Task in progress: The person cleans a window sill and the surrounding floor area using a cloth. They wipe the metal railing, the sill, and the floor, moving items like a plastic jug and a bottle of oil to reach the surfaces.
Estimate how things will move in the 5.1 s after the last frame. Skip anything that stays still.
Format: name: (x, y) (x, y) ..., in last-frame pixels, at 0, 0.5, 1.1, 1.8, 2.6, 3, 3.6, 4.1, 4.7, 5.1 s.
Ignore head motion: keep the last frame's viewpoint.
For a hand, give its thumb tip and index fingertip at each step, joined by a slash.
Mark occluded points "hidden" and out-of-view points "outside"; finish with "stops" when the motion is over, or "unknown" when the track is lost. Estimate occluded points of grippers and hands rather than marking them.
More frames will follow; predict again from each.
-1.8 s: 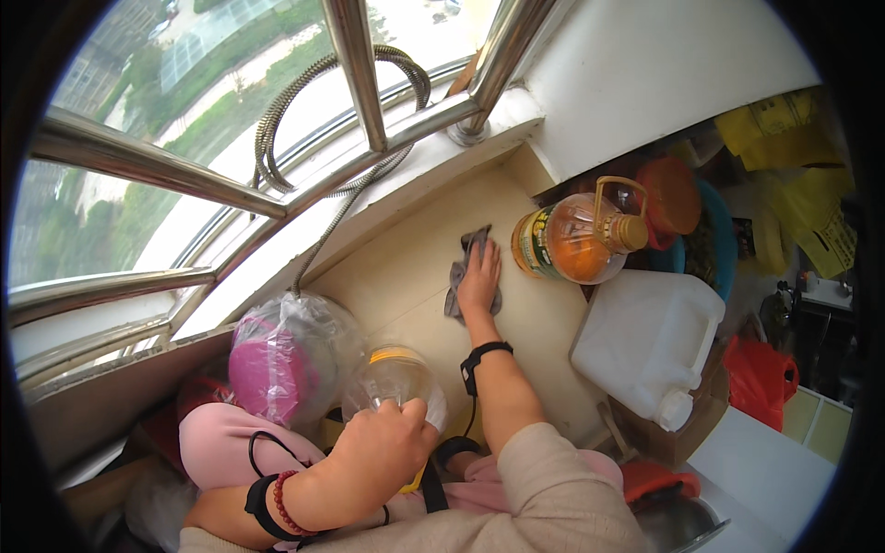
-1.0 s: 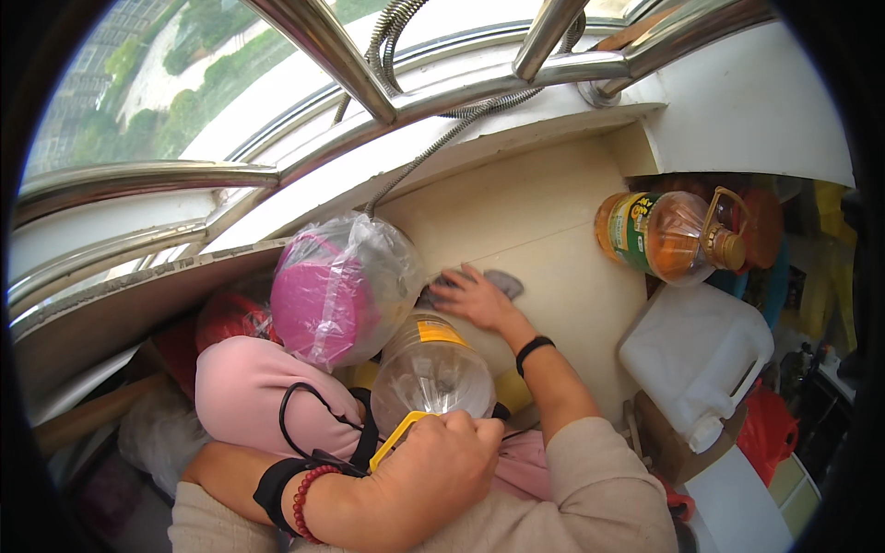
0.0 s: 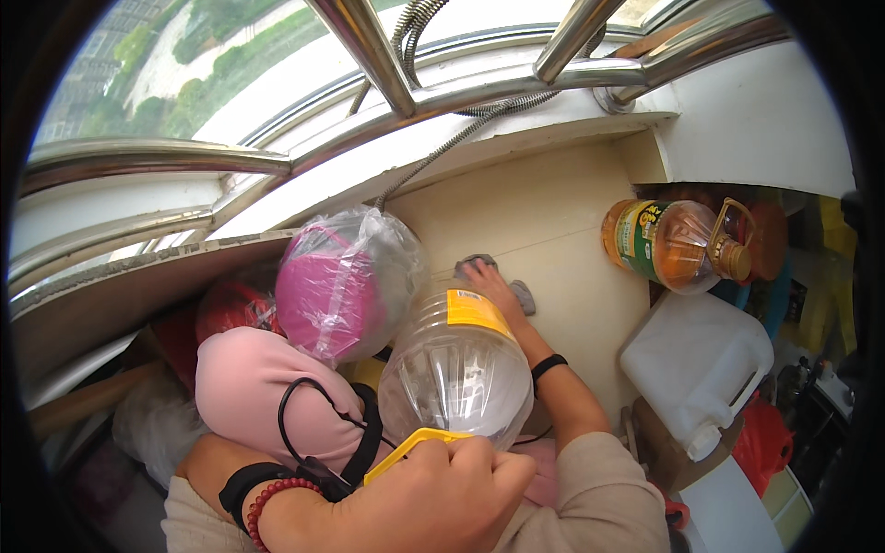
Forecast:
grey cleaning cloth: (495, 283) (537, 225) (518, 308) (535, 194) (580, 179) (600, 172) (602, 174) (595, 159) (590, 157) (585, 157)
empty clear plastic jug with yellow cap: (456, 373) (467, 348) (493, 235) (498, 230) (491, 225) (495, 225) (492, 226) (496, 224) (498, 222) (505, 221)
left hand: (480, 508)/(470, 495) (477, 465)/(486, 444) (478, 287)/(498, 265) (431, 278)/(487, 235) (450, 289)/(485, 234) (456, 284)/(489, 229) (457, 287)/(489, 234) (460, 284)/(491, 230) (458, 286)/(495, 230) (462, 284)/(501, 227)
right hand: (465, 303)/(456, 285) (519, 222)/(509, 202) (495, 338)/(479, 332) (504, 196)/(488, 179) (559, 172)/(554, 157) (593, 168)/(606, 153) (593, 174)/(618, 186) (574, 153)/(604, 162) (571, 153)/(604, 146) (575, 153)/(599, 147)

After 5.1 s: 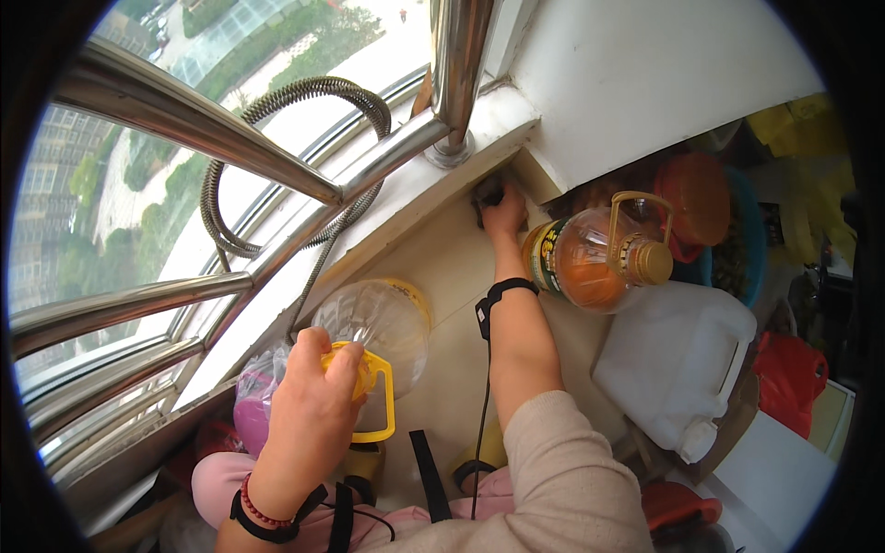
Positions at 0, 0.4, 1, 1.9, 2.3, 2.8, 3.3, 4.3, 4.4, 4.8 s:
grey cleaning cloth: (489, 195) (487, 194) (474, 203) (486, 213) (486, 193) (457, 216) (477, 236) (489, 230) (483, 235) (480, 224)
right hand: (478, 195)/(500, 177) (472, 203)/(498, 176) (471, 194)/(479, 190) (475, 227)/(484, 199) (464, 202)/(496, 170) (450, 223)/(446, 215) (476, 246)/(472, 230) (497, 227)/(507, 210) (500, 227)/(502, 211) (481, 218)/(490, 202)

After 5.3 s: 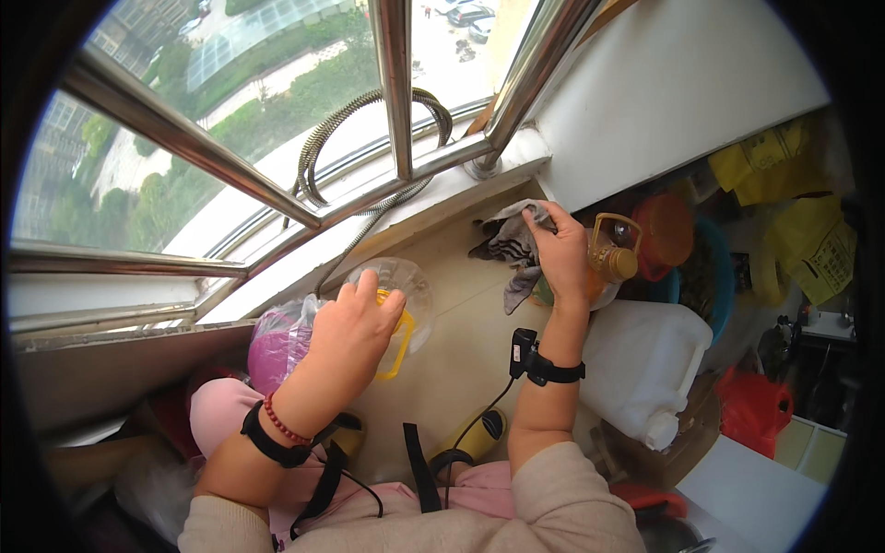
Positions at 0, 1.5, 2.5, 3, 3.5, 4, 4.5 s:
grey cleaning cloth: (514, 249) (493, 243) (473, 265) (388, 296) (446, 253) (497, 224) (471, 254)
empty clear plastic jug with yellow cap: (386, 303) (383, 297) (383, 306) (398, 391) (401, 379) (404, 346) (387, 299)
left hand: (375, 331)/(384, 306) (451, 231)/(456, 222) (408, 335)/(389, 306) (424, 452)/(421, 425) (413, 438)/(415, 408) (413, 416)/(407, 375) (397, 345)/(389, 309)
right hand: (529, 211)/(529, 208) (540, 216)/(518, 210) (479, 255)/(479, 246) (393, 329)/(375, 315) (433, 269)/(432, 251) (474, 217)/(499, 205) (459, 254)/(466, 246)

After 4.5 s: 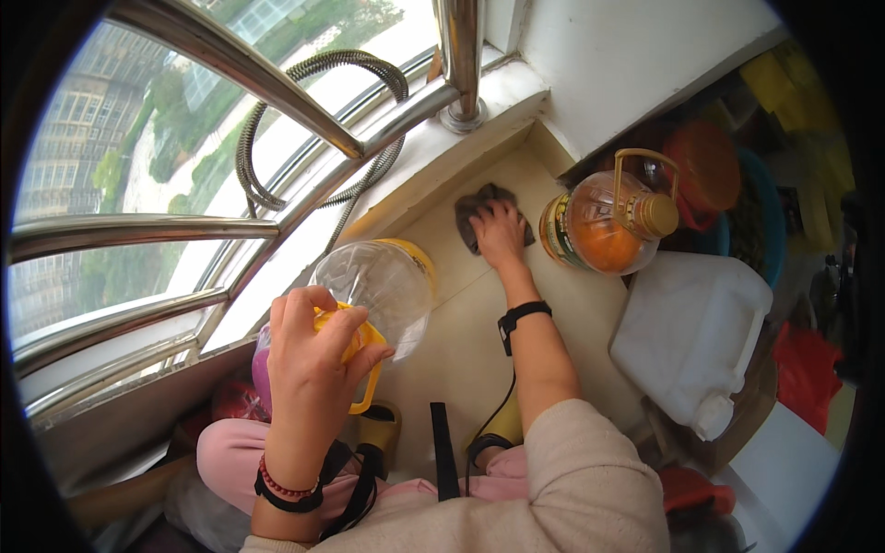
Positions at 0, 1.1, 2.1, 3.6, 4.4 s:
grey cleaning cloth: (488, 217) (495, 188) (518, 258) (544, 248) (505, 176)
empty clear plastic jug with yellow cap: (371, 299) (374, 291) (375, 289) (408, 299) (408, 299)
bottle of amber cooking oil: (603, 223) (603, 223) (603, 223) (516, 291) (488, 248)
left hand: (382, 353)/(360, 318) (367, 318)/(342, 286) (368, 319)/(349, 279) (534, 280)/(523, 260) (471, 183)/(463, 196)
right hand: (474, 219)/(482, 209) (471, 187)/(488, 166) (502, 255)/(507, 244) (529, 260)/(526, 245) (483, 200)/(485, 176)

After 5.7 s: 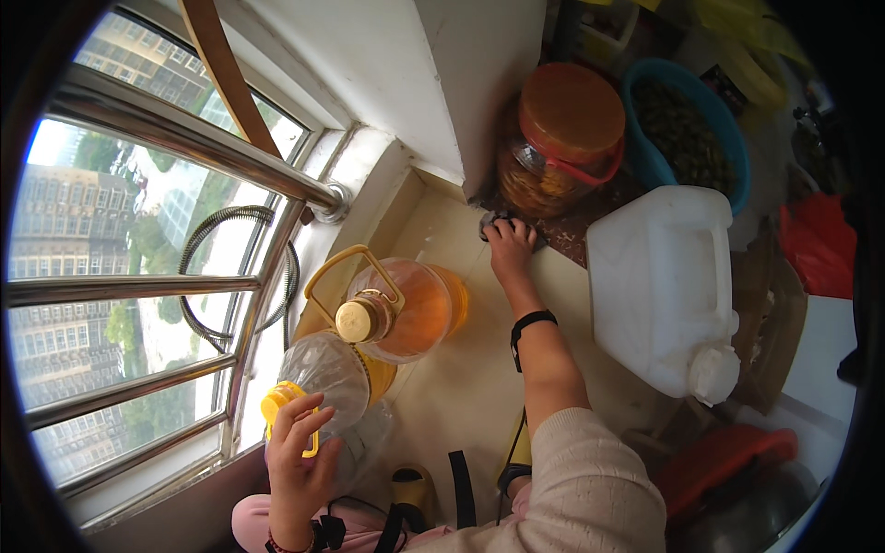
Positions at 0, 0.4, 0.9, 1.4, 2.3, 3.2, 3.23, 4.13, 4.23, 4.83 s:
grey cleaning cloth: (506, 225) (519, 238) (568, 262) (556, 240) (537, 291) (535, 296) (535, 296) (561, 328) (561, 323) (555, 251)
left hand: (336, 444)/(330, 415) (330, 458)/(325, 432) (348, 475)/(344, 450) (355, 475)/(351, 450) (354, 473)/(351, 449) (359, 482)/(358, 458) (359, 482)/(358, 458) (365, 487)/(364, 465) (366, 487)/(365, 464) (370, 482)/(369, 457)
right hand: (493, 236)/(486, 229) (503, 259)/(505, 239) (560, 256)/(575, 251) (533, 251)/(564, 243) (540, 292)/(529, 286) (517, 311)/(525, 285) (518, 313)/(526, 287) (561, 339)/(584, 326) (546, 346)/(571, 324) (529, 260)/(555, 228)

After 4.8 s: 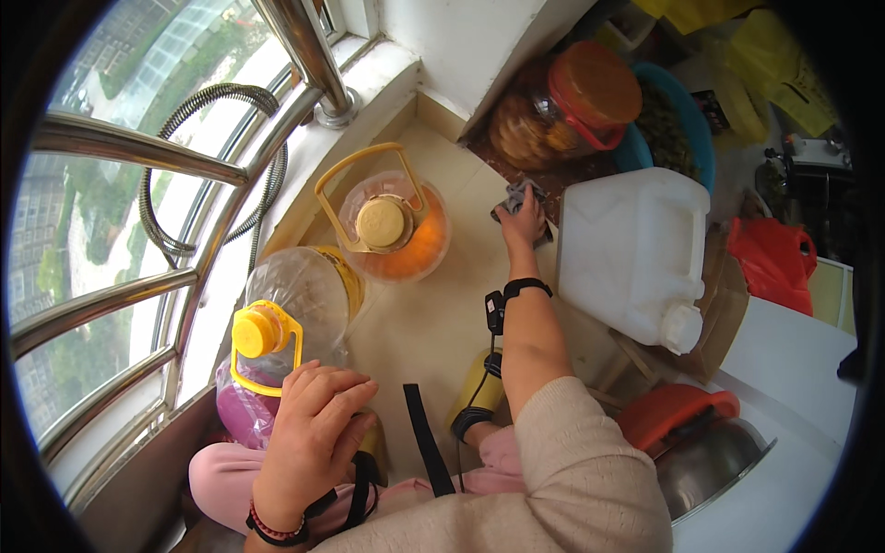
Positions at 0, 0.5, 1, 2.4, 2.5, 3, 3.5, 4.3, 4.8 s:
grey cleaning cloth: (524, 206) (500, 265) (488, 275) (466, 194) (464, 212) (507, 296) (591, 348) (540, 255) (479, 245)
left hand: (367, 423)/(372, 390) (369, 429)/(372, 393) (368, 434)/(372, 405) (367, 425)/(372, 393) (364, 425)/(373, 393) (361, 433)/(370, 407) (361, 438)/(368, 410) (374, 441)/(379, 413) (378, 447)/(386, 420)
right hand: (498, 209)/(527, 185) (501, 273)/(480, 265) (480, 301)/(487, 269) (478, 208)/(470, 191) (467, 223)/(457, 208) (520, 295)/(517, 293) (578, 340)/(584, 340) (523, 273)/(540, 258) (496, 268)/(477, 247)

